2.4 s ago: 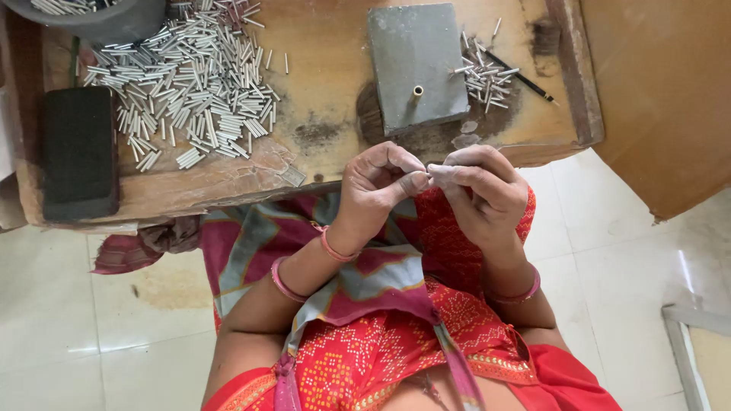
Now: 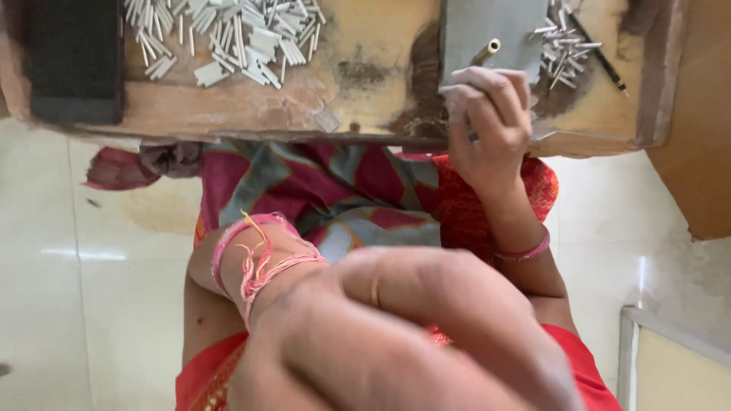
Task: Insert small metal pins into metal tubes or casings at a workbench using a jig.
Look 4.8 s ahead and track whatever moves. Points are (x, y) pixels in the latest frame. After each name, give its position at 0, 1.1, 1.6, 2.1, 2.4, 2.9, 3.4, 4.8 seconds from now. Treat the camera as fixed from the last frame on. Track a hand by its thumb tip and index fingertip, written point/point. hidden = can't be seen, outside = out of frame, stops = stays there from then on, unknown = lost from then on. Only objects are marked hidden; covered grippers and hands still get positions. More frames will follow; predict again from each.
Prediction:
right hand: (455, 99)/(452, 92) (441, 91)/(441, 72) (444, 94)/(445, 84) (475, 138)/(468, 137) (474, 148)/(491, 130) (487, 138)/(493, 134) (485, 135)/(496, 127) (493, 142)/(488, 139)

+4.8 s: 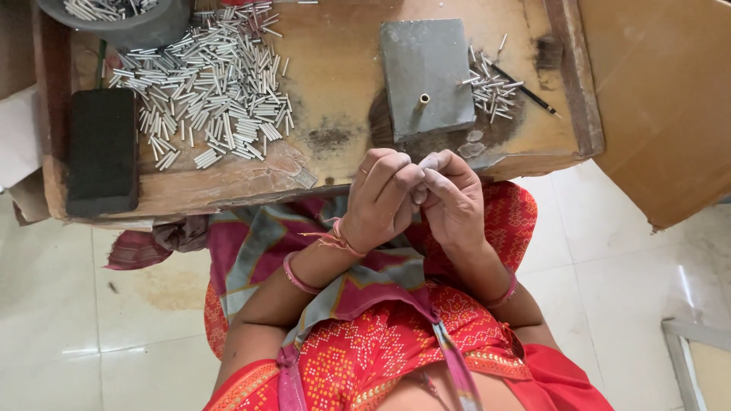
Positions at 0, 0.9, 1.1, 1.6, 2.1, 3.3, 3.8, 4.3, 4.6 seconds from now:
small silver metal tube: hidden (422, 184) (423, 188) (422, 183) (426, 192) (370, 157) (395, 173) (405, 157) (440, 84)
left hand: (411, 183)/(418, 168) (419, 190)/(410, 186) (420, 193)/(411, 190) (420, 193)/(413, 188) (423, 200)/(414, 195) (366, 168)/(358, 164) (393, 177)/(387, 180) (398, 156)/(388, 162) (373, 109)/(370, 90)
right hand: (434, 170)/(429, 168) (441, 188)/(439, 182) (440, 190)/(438, 184) (433, 189)/(433, 176) (434, 195)/(439, 181) (389, 156)/(387, 147) (407, 174)/(407, 169) (413, 152)/(413, 147) (437, 98)/(448, 74)

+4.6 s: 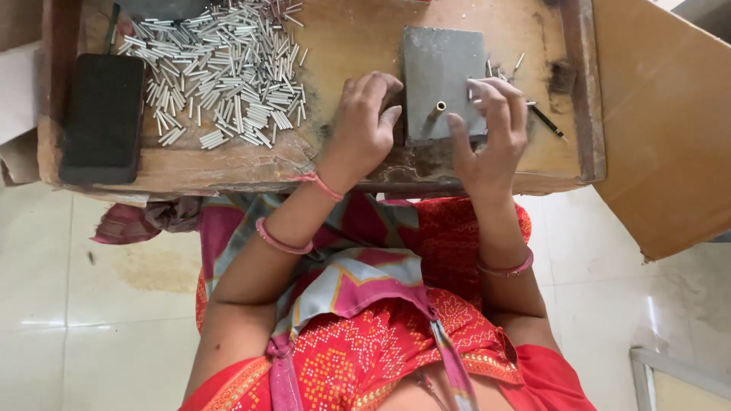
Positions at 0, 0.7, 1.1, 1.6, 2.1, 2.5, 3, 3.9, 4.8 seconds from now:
left hand: (397, 110)/(397, 91) (387, 70)/(398, 74) (386, 88)/(384, 85) (383, 122)/(384, 112) (431, 178)/(432, 163) (435, 174)/(429, 175) (409, 174)/(408, 170) (434, 167)/(441, 160) (435, 204)/(450, 200)
right hand: (465, 107)/(480, 84) (422, 112)/(420, 104) (398, 104)/(398, 94) (399, 118)/(401, 109) (439, 174)/(432, 171) (430, 186)/(442, 174) (431, 184)/(438, 180) (448, 171)/(448, 170) (457, 209)/(457, 199)

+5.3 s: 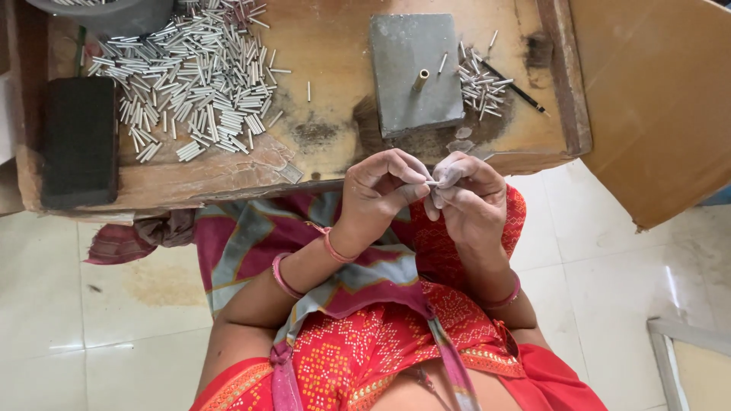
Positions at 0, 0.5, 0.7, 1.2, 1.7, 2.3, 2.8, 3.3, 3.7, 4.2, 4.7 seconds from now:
small silver metal tube: (432, 183) (428, 181) (427, 181) (436, 191) (436, 191) (433, 190) (440, 193) (438, 196) (443, 198) (435, 182) (461, 96)
left hand: (426, 189)/(417, 185) (425, 188)/(416, 183) (424, 189)/(414, 183) (429, 195)/(422, 190) (430, 196)/(423, 192) (426, 193)/(419, 188) (431, 191)/(426, 195) (433, 199)/(426, 196) (438, 202)/(428, 200) (433, 188)/(422, 188) (416, 159)/(379, 90)
right hand: (451, 188)/(448, 183) (443, 187)/(445, 183) (439, 188)/(441, 184) (453, 194)/(452, 190) (451, 195)/(452, 190) (438, 192)/(444, 176) (444, 193)/(451, 179) (442, 196)/(451, 189) (447, 195)/(455, 193) (437, 184)/(442, 179) (473, 104)/(477, 94)

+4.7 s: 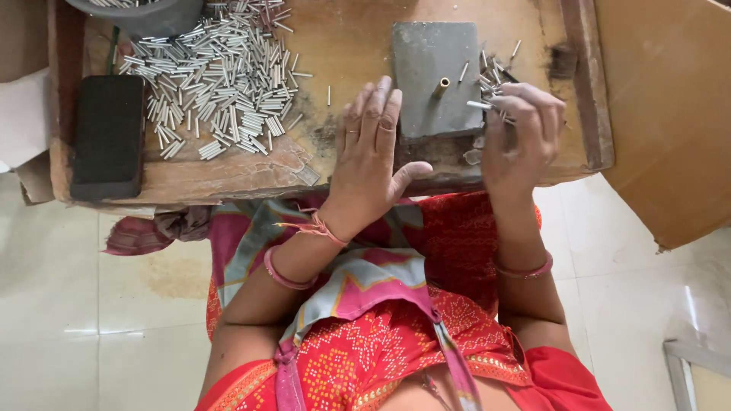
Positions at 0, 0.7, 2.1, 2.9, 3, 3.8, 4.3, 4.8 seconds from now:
small silver metal tube: (329, 95) (329, 95) (329, 95) hidden hidden hidden (436, 182) (432, 181)
left hand: (431, 165)/(397, 97) (357, 92)/(372, 84) (407, 167)/(402, 169) (356, 137)/(362, 125) (379, 151)/(386, 140) (426, 199)/(435, 180) (429, 189)/(422, 182) (428, 187)/(420, 184)
right hand: (490, 114)/(495, 104) (384, 127)/(381, 115) (412, 175)/(420, 160) (427, 160)/(430, 158) (424, 160)/(427, 158) (442, 195)/(439, 185) (457, 188)/(453, 182) (444, 186)/(446, 182)

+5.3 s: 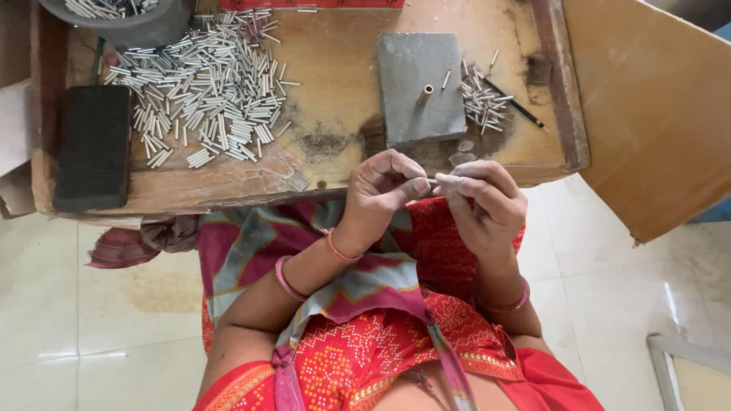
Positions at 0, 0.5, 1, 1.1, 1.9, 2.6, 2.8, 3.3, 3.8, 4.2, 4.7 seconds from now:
small silver metal tube: (432, 180) (441, 189) (450, 192) (451, 192) hidden hidden hidden hidden hidden hidden hidden
left hand: (423, 182)/(417, 178) (435, 188)/(426, 187) (440, 194)/(429, 200) (442, 192)/(429, 198) (546, 393)/(590, 388) outside outside (348, 100)/(362, 76) (355, 94)/(377, 83) (362, 128)/(363, 114) (370, 143)/(371, 128)
right hand: (447, 183)/(446, 175) (446, 190)/(451, 183) (453, 192)/(460, 185) (454, 192)/(461, 186) (523, 105)/(531, 101) (453, 148)/(453, 139) (452, 152)/(453, 146) (391, 172)/(389, 157) (383, 130)/(376, 116) (378, 128)/(378, 120) (402, 133)/(402, 130)

